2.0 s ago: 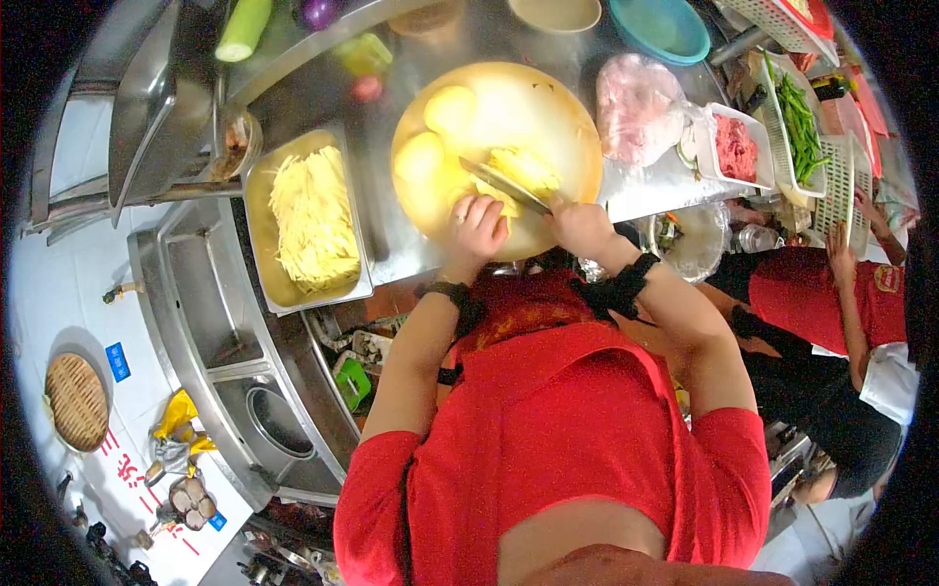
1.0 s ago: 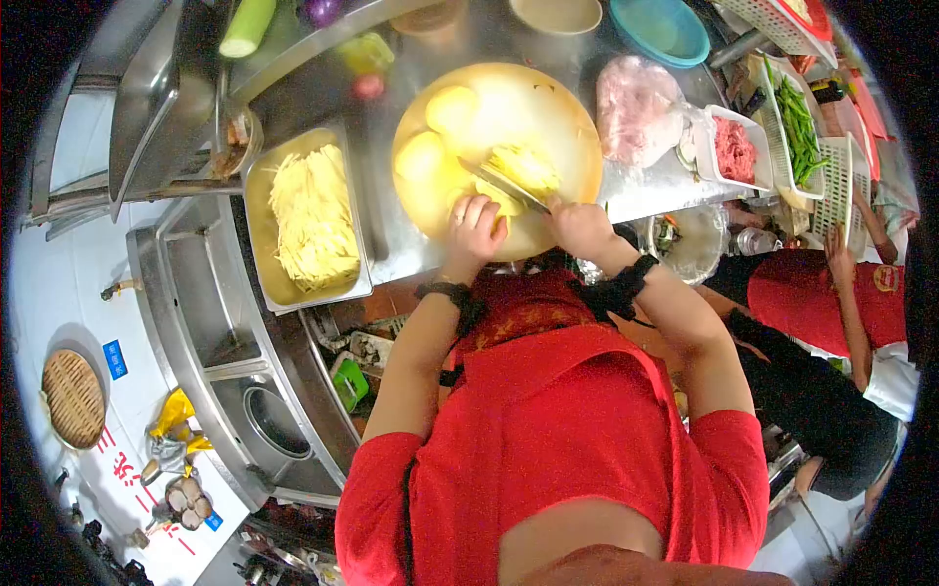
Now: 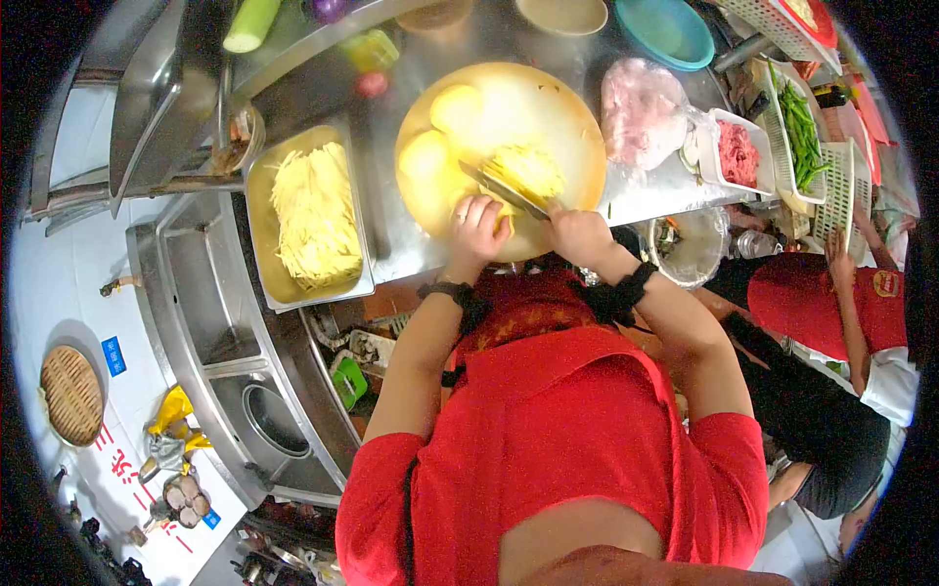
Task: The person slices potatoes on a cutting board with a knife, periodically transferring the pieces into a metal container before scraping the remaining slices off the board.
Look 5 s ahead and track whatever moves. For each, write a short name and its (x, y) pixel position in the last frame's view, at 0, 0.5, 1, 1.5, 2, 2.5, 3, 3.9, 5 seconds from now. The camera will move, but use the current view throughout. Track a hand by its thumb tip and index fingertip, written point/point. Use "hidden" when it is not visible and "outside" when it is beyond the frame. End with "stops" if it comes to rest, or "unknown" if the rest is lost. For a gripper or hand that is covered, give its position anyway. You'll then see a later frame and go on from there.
steel cleaver: (506, 192) (504, 193) (507, 191) (508, 186) (505, 192) (510, 192) (501, 196) (504, 193) (563, 145)
left hand: (503, 219)/(498, 205) (503, 220)/(492, 209) (503, 227)/(488, 208) (503, 235)/(490, 210) (505, 232)/(491, 209) (494, 230)/(488, 208) (489, 231)/(490, 221) (490, 227)/(492, 217) (542, 164)/(491, 162)
right hand: (553, 225)/(559, 215) (551, 234)/(556, 225) (553, 223)/(559, 212) (558, 229)/(561, 219) (548, 224)/(556, 216) (560, 229)/(563, 222) (550, 233)/(553, 225) (554, 226)/(559, 218) (599, 189)/(604, 180)

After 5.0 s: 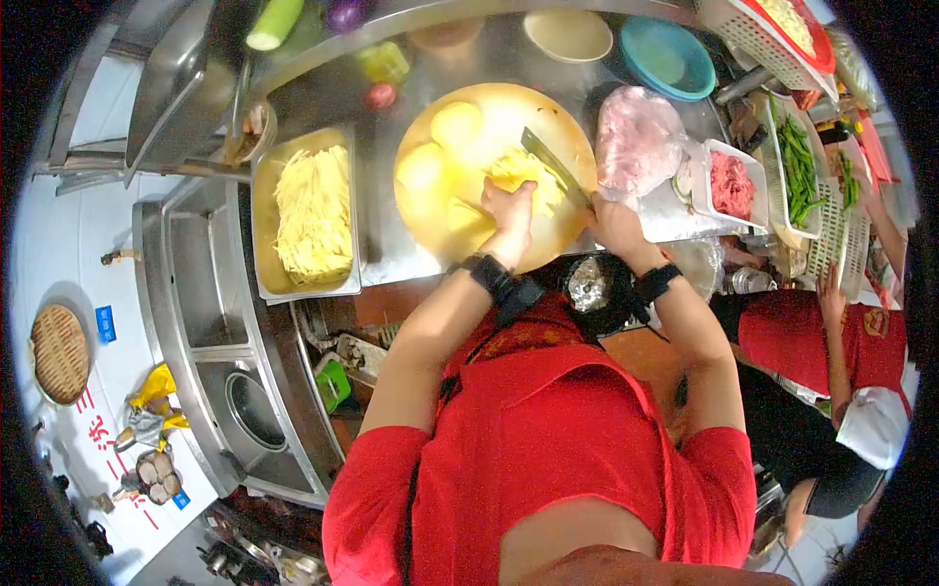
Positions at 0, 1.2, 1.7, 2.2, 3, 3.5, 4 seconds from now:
steel cleaver: (556, 167) (306, 216) (320, 235) (510, 208) (492, 208) stops
bunch of potato strips: (524, 179) (300, 235) hidden hidden hidden hidden hidden
left hand: (533, 183)/(486, 179) (262, 233)/(263, 221) (284, 231)/(285, 223) (456, 255)/(462, 241) (474, 243)/(480, 230) stops
right hand: (587, 212)/(593, 203) (370, 236)/(358, 219) (384, 246)/(366, 229) (548, 272)/(551, 248) (536, 257)/(538, 251) (528, 267)/(534, 257) (528, 260)/(534, 254)

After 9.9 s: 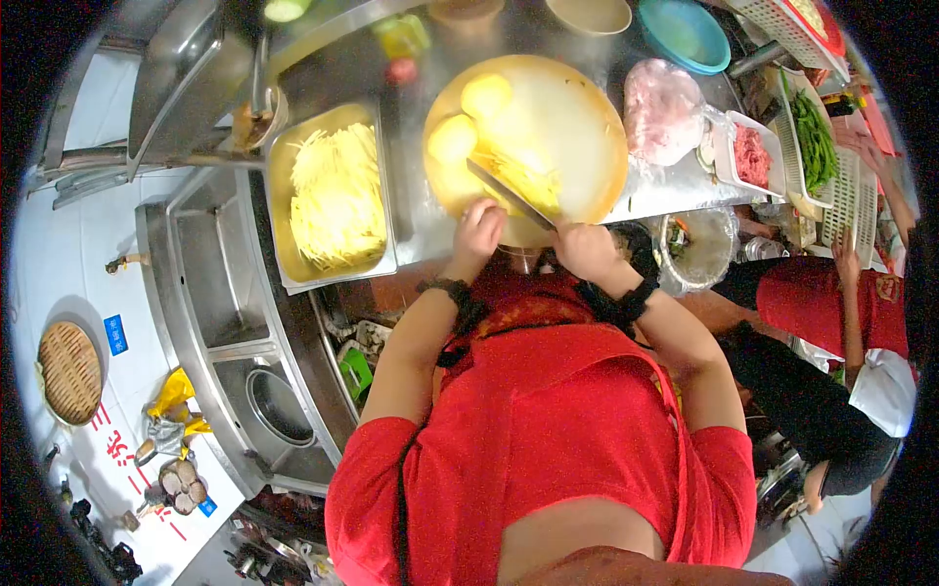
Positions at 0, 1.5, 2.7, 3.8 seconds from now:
steel cleaver: (512, 195) (512, 200) (461, 161) (406, 203)
stack of potato slices and strips: (521, 180) (517, 180) (414, 142) hidden
left hand: (499, 220)/(499, 214) (500, 219)/(496, 213) (433, 151)/(408, 132) (303, 196)/(282, 182)
right hand: (554, 236)/(564, 229) (560, 231)/(570, 224) (488, 226)/(488, 206) (489, 224)/(457, 207)

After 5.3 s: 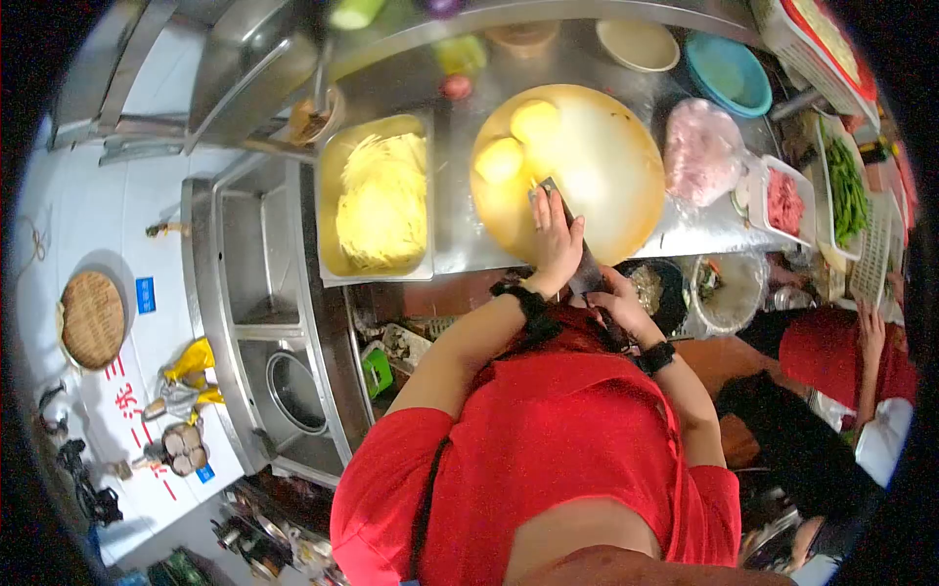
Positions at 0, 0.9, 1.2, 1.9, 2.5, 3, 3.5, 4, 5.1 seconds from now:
steel cleaver: (569, 234) (604, 216) (607, 223) (587, 222) (609, 220) (582, 232) (615, 225) (646, 262) (594, 215)
peeled potato: (499, 160) (505, 156) (554, 221) (557, 215) (557, 213) (562, 210) (565, 211) hidden (551, 210)
left hand: (579, 221)/(552, 193) (522, 176)/(494, 136) (539, 233)/(572, 209) (554, 234)/(557, 216) (557, 239)/(555, 216) (559, 222)/(552, 205) (555, 202)/(549, 190) (612, 192)/(617, 177) (548, 233)/(550, 209)
right hand: (591, 299)/(583, 271) (623, 279)/(631, 261) (628, 284)/(635, 261) (626, 281)/(631, 266) (629, 285)/(639, 270) (618, 304)/(619, 288) (638, 293)/(649, 270) (662, 324)/(679, 299) (634, 277)/(634, 251)

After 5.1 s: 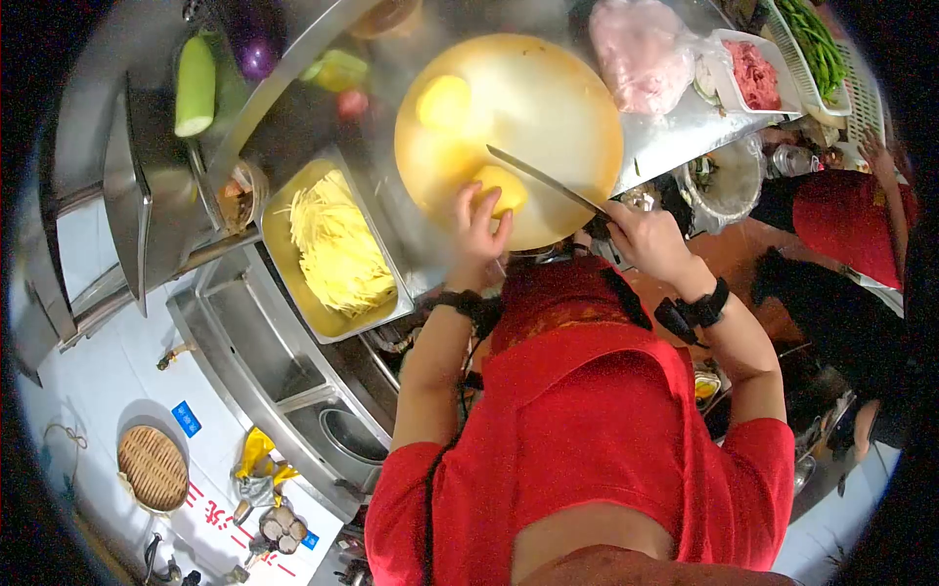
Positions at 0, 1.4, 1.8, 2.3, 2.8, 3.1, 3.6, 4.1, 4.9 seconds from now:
steel cleaver: (546, 180) (528, 187) (525, 183) (525, 186) (525, 188) (521, 188) (515, 190) (525, 193) (524, 195)
right hand: (616, 231)/(606, 203) (593, 229)/(596, 218) (590, 230)/(592, 216) (586, 230)/(593, 219) (586, 232)/(593, 221) (580, 228)/(584, 216) (575, 229)/(578, 217) (584, 232)/(591, 219) (583, 234)/(590, 223)

